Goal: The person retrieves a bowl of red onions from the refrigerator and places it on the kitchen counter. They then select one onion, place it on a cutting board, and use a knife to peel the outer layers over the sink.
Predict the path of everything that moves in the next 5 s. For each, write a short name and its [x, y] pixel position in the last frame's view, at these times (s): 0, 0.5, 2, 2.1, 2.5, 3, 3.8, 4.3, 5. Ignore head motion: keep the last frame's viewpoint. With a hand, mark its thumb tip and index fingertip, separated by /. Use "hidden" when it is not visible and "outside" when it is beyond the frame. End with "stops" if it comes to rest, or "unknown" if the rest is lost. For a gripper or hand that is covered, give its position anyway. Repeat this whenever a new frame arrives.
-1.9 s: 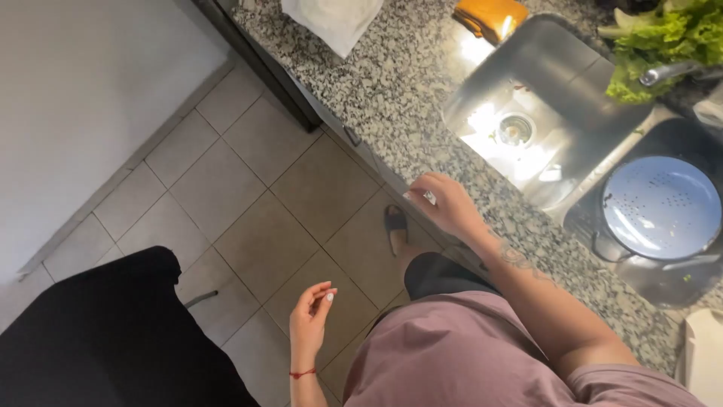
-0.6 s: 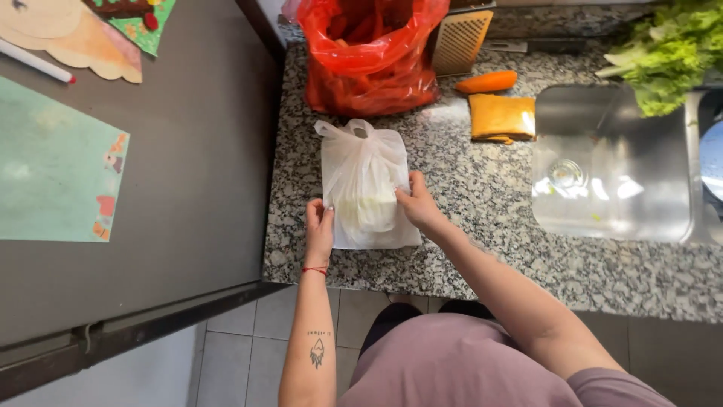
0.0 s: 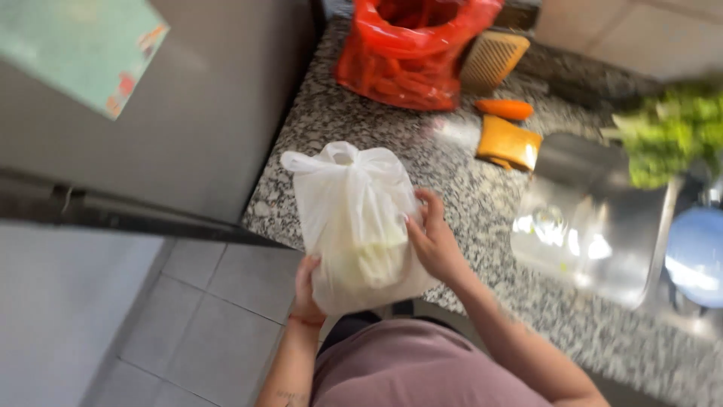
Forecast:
white plastic bag of cabbage: [356, 232] [106, 261] [118, 231] [121, 236] [108, 264] [161, 261] [267, 203] [332, 210] [343, 209]
refrigerator door: [169, 226] [169, 226] [354, 145] [358, 148] [398, 245] [413, 308] stops
left hand: [314, 245]/[338, 237] [138, 258]/[157, 253] [109, 246]/[128, 236] [115, 251]/[135, 242] [112, 261]/[135, 257] [162, 249]/[181, 250] [256, 197]/[274, 204] [327, 178]/[329, 180] [377, 144]/[376, 132]
right hand: [407, 217]/[417, 193] [131, 280]/[143, 232] [187, 121]/[202, 109] [188, 136]/[199, 125] [240, 292]/[273, 277] [286, 374]/[313, 357] [285, 250]/[301, 242] [340, 245]/[350, 239] [347, 237]/[360, 231]

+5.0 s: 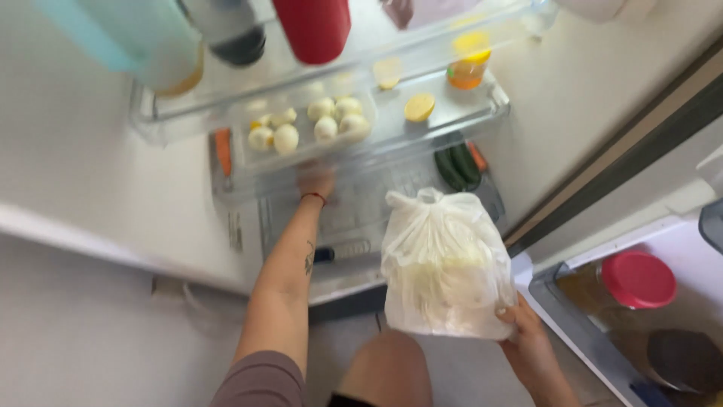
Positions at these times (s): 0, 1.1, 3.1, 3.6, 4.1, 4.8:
white plastic bag of cabbage: [446, 267] [425, 226] [296, 203] [296, 203] [296, 203] hidden
refrigerator door: [650, 305] [650, 305] [650, 305] outside hidden hidden
left hand: [336, 163]/[315, 155] [323, 181]/[319, 180] unknown
right hand: [498, 314]/[489, 281] [476, 267]/[470, 247] unknown

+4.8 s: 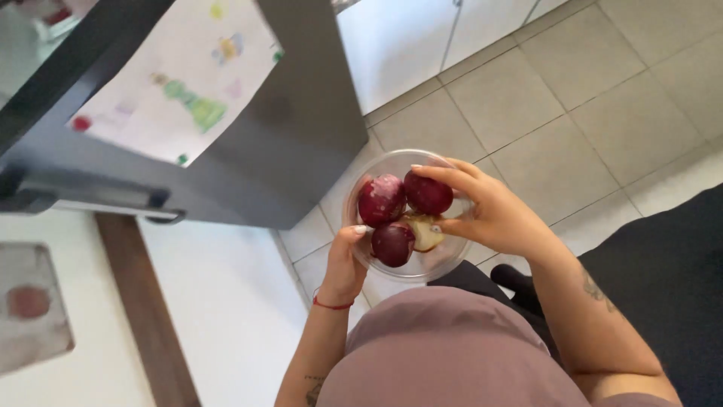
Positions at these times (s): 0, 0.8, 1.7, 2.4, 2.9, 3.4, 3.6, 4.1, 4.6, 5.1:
clear plastic bowl of onions: [408, 215] outside outside outside outside outside outside outside outside outside
dark red onion: [428, 191] outside outside outside outside outside outside outside outside outside
large red onion: [381, 200] outside outside outside outside outside outside outside outside outside
left hand: [364, 229]/[379, 201] outside outside outside outside outside outside outside outside outside
right hand: [436, 235]/[416, 173] outside outside outside outside outside outside outside outside outside

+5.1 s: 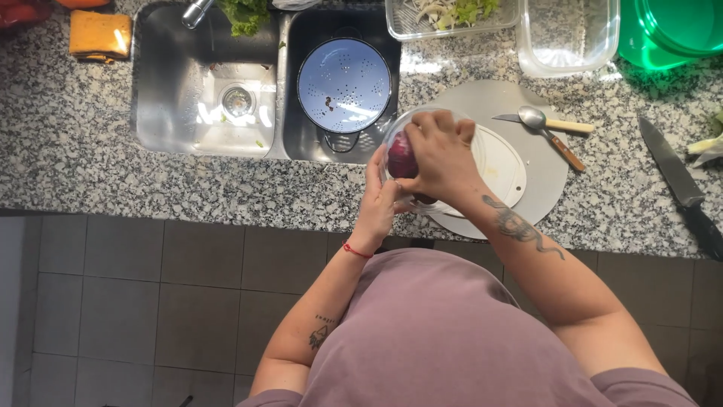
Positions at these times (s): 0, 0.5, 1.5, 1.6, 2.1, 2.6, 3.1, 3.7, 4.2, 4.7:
clear plastic bowl of onions: [424, 156] [418, 155] [367, 145] [366, 147] [406, 151] [502, 169] [578, 160] [366, 128] [107, 12] outside
dark red onion: [427, 142] [404, 143] [348, 150] [348, 151] [389, 146] [497, 149] [561, 146] [342, 146] [87, 36] outside
large red onion: [403, 156] [462, 137] [475, 161] stops
left hand: [395, 182]/[381, 143] [381, 181]/[373, 145] [337, 179]/[327, 144] [336, 178]/[327, 144] [369, 170]/[368, 132] [469, 149]/[467, 130] [531, 164]/[518, 128] [340, 183]/[310, 134] [112, 61]/[69, 43] [119, 6]/[128, 12]
right hand: [397, 187]/[410, 132] [460, 178]/[467, 101] [470, 188]/[514, 128] [482, 184]/[527, 127] [438, 218]/[449, 161] [496, 217]/[512, 211] [580, 216]/[596, 203] [413, 170]/[402, 137] [297, 124]/[285, 103] [326, 135]/[319, 126]

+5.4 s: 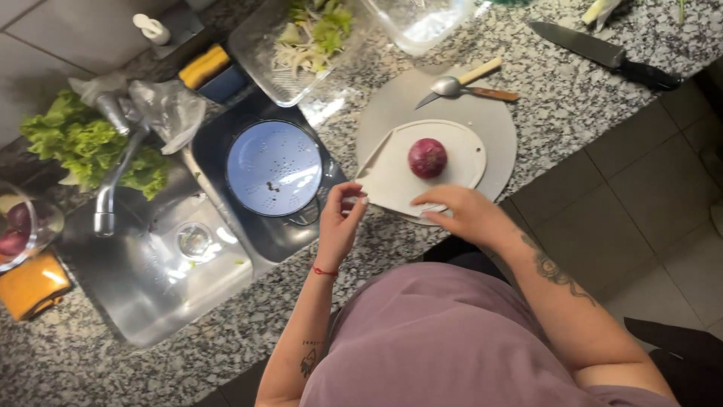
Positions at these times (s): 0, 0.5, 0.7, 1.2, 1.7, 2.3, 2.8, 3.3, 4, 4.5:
large red onion: [427, 158] [435, 160] [439, 158] [450, 161] stops
large black-handled knife: [604, 54] [601, 51] [602, 50] [522, 110] [501, 104] [287, 227] [138, 232] [133, 246] [191, 254] [301, 213]
chrome faucet handle: [114, 112] [114, 112] hidden hidden hidden [90, 98] [100, 87] [107, 88] [116, 92] [100, 111]
left hand: [365, 199]/[358, 186] [466, 171]/[440, 136] [477, 163]/[439, 143] [374, 165]/[376, 163] [385, 180]/[371, 170] [126, 137]/[114, 110] [127, 119]/[118, 86] [129, 119]/[116, 85] [137, 119]/[128, 88] [134, 146]/[109, 104]
right hand: [424, 217]/[416, 204] [637, 78]/[651, 53] [642, 76]/[647, 60] [543, 148]/[551, 145] [531, 142]/[538, 131] [336, 224]/[320, 209] [164, 235]/[169, 229] [122, 240]/[140, 256] [210, 257]/[199, 254] [348, 220]/[336, 201]

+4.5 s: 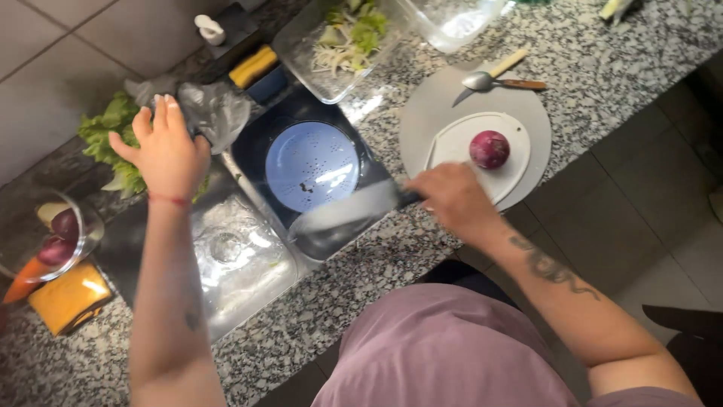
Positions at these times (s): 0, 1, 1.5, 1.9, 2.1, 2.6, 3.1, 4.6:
large red onion: [489, 149] [489, 149] [507, 143] [509, 140] [523, 134] [525, 138] [538, 151] hidden
large black-handled knife: [361, 206] [473, 119] [473, 119] [473, 119] [473, 119] [473, 119] [473, 119] hidden
wooden-handled spoon: [504, 83] [522, 61] outside outside outside outside hidden hidden
pale cabbage leaves: [617, 9] [617, 9] [617, 9] [617, 9] [617, 9] outside outside [171, 389]
left hand: [201, 144]/[179, 103] [512, 147]/[509, 132] [561, 126]/[516, 117] [563, 128]/[520, 114] [571, 122]/[527, 112] [555, 146]/[522, 139] [536, 206]/[506, 202] outside
right hand: [418, 206]/[408, 187] [567, 64]/[570, 56] outside outside outside outside outside outside

